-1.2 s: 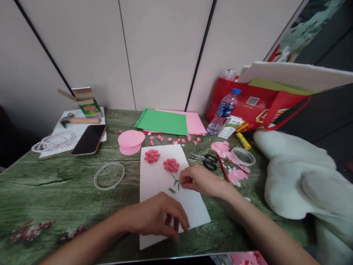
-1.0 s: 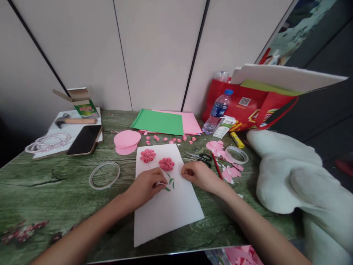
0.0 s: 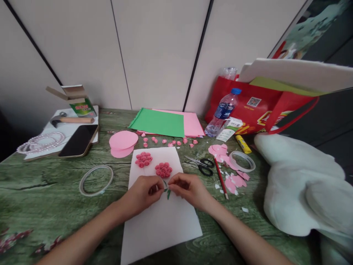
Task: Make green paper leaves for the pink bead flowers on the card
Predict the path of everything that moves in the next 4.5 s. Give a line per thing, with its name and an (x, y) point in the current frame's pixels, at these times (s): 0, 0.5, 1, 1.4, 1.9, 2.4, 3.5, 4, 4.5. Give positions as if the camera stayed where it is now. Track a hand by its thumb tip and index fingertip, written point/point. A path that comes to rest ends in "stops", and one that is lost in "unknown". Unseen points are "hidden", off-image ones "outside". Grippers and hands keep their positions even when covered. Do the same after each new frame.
small green paper leaf: (167, 189) (168, 186) (168, 185) (172, 178) (176, 173) (174, 182) (174, 182) (174, 182) hidden
green paper sheet: (159, 122) (159, 122) (159, 122) (159, 122) (159, 122) (159, 122) (150, 117) (134, 160) (158, 196)
left hand: (160, 191)/(162, 195) (165, 191)/(169, 182) (164, 186)/(165, 191) (161, 175)/(158, 187) (156, 168)/(153, 178) (153, 168)/(155, 177) (141, 157)/(144, 149) unknown
right hand: (169, 187)/(170, 189) (170, 182)/(172, 186) (170, 183)/(170, 188) (173, 176)/(177, 184) (177, 170)/(181, 178) (176, 173)/(180, 181) (165, 131)/(166, 127) (186, 162)/(174, 166) (217, 155)/(208, 154)

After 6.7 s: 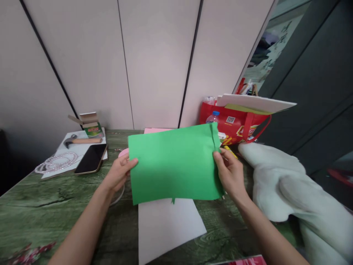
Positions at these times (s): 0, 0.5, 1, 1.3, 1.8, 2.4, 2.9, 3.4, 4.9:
green paper sheet: (175, 165) (173, 169) (174, 170) (180, 213) (185, 213) (177, 222) (182, 218) (183, 218) (180, 218)
left hand: (141, 160)/(142, 155) (137, 159)/(136, 162) (138, 157)/(138, 160) (155, 172)/(153, 179) (160, 188)/(163, 190) (159, 185)/(168, 183) (161, 180)/(165, 177) (163, 184)/(163, 183) (160, 179)/(156, 188)
right hand: (213, 153)/(212, 152) (216, 149)/(214, 150) (222, 146)/(213, 151) (212, 143)/(208, 139) (171, 164)/(167, 163) (166, 181)/(176, 185) (173, 181)/(173, 182) (164, 183)/(166, 185) (172, 183)/(178, 185)

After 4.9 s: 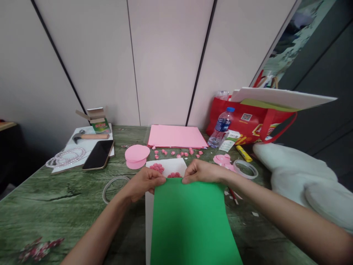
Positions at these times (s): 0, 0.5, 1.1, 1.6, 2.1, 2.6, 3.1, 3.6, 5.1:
green paper sheet: (191, 225) (194, 225) (197, 225) (199, 226) (196, 229) (198, 228) (196, 228) (195, 228) (147, 133)
left hand: (169, 180)/(165, 189) (168, 181)/(167, 188) (171, 182)/(169, 190) (176, 186)/(174, 182) (175, 185)/(172, 182) (174, 181)/(169, 183) (175, 183)/(169, 187) (171, 180)/(165, 183) unknown
right hand: (182, 185)/(188, 187) (200, 185)/(202, 186) (221, 186)/(222, 190) (176, 184)/(175, 190) (173, 185)/(176, 189) (173, 185)/(177, 189) (176, 186)/(178, 189) (182, 181)/(190, 188) (185, 127)/(185, 131)

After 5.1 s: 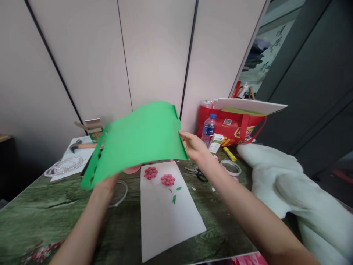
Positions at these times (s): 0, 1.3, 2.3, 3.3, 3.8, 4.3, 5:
green paper sheet: (141, 140) (130, 147) (141, 151) (123, 157) (135, 159) (126, 158) (126, 157)
black-handled scissors: (197, 173) (190, 157) (163, 122) (151, 163) (160, 149) (156, 165) (154, 166)
right hand: (173, 133)/(173, 136) (192, 167)/(190, 157) (158, 127)/(164, 123) (146, 181)/(150, 174) (153, 163)/(160, 158) (151, 187)/(151, 177) (151, 186)/(156, 180)

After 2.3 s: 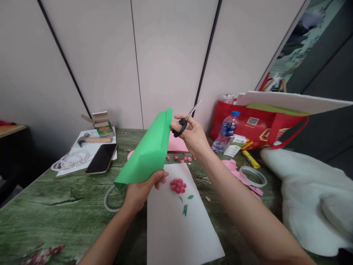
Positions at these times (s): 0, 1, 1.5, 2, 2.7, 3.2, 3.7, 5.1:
green paper sheet: (149, 153) (128, 159) (142, 162) (131, 161) (131, 160) (130, 161) (129, 160) (130, 166)
black-handled scissors: (185, 121) (165, 179) (180, 162) (171, 181) (169, 182) (167, 182) (164, 183) (163, 191)
left hand: (163, 170)/(165, 176) (154, 167)/(150, 178) (162, 174)/(160, 183) (154, 167)/(152, 181) (154, 168)/(152, 180) (153, 167)/(151, 183) (152, 167)/(150, 183) (156, 171)/(152, 174)
right hand: (172, 125)/(178, 119) (155, 195)/(160, 183) (163, 171)/(172, 163) (162, 203)/(161, 186) (161, 201)/(167, 191) (157, 203)/(166, 192) (151, 200)/(163, 194) (145, 198)/(159, 187)

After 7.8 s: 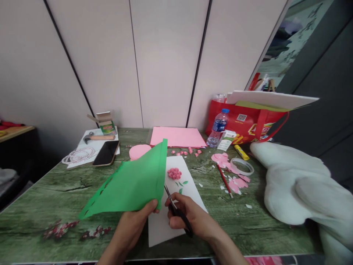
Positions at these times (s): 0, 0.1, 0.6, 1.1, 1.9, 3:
black-handled scissors: (175, 207) (174, 208) (171, 211) (171, 213) (171, 213) (173, 211)
left hand: (158, 200)/(155, 205) (154, 199)/(153, 205) (153, 205)/(153, 212) (154, 205)/(153, 215) (158, 205)/(155, 206) (162, 195)/(151, 191)
right hand: (167, 227)/(168, 209) (167, 229)/(167, 210) (164, 236)/(164, 215) (161, 241)/(164, 217) (161, 234)/(166, 216) (162, 235)/(169, 215)

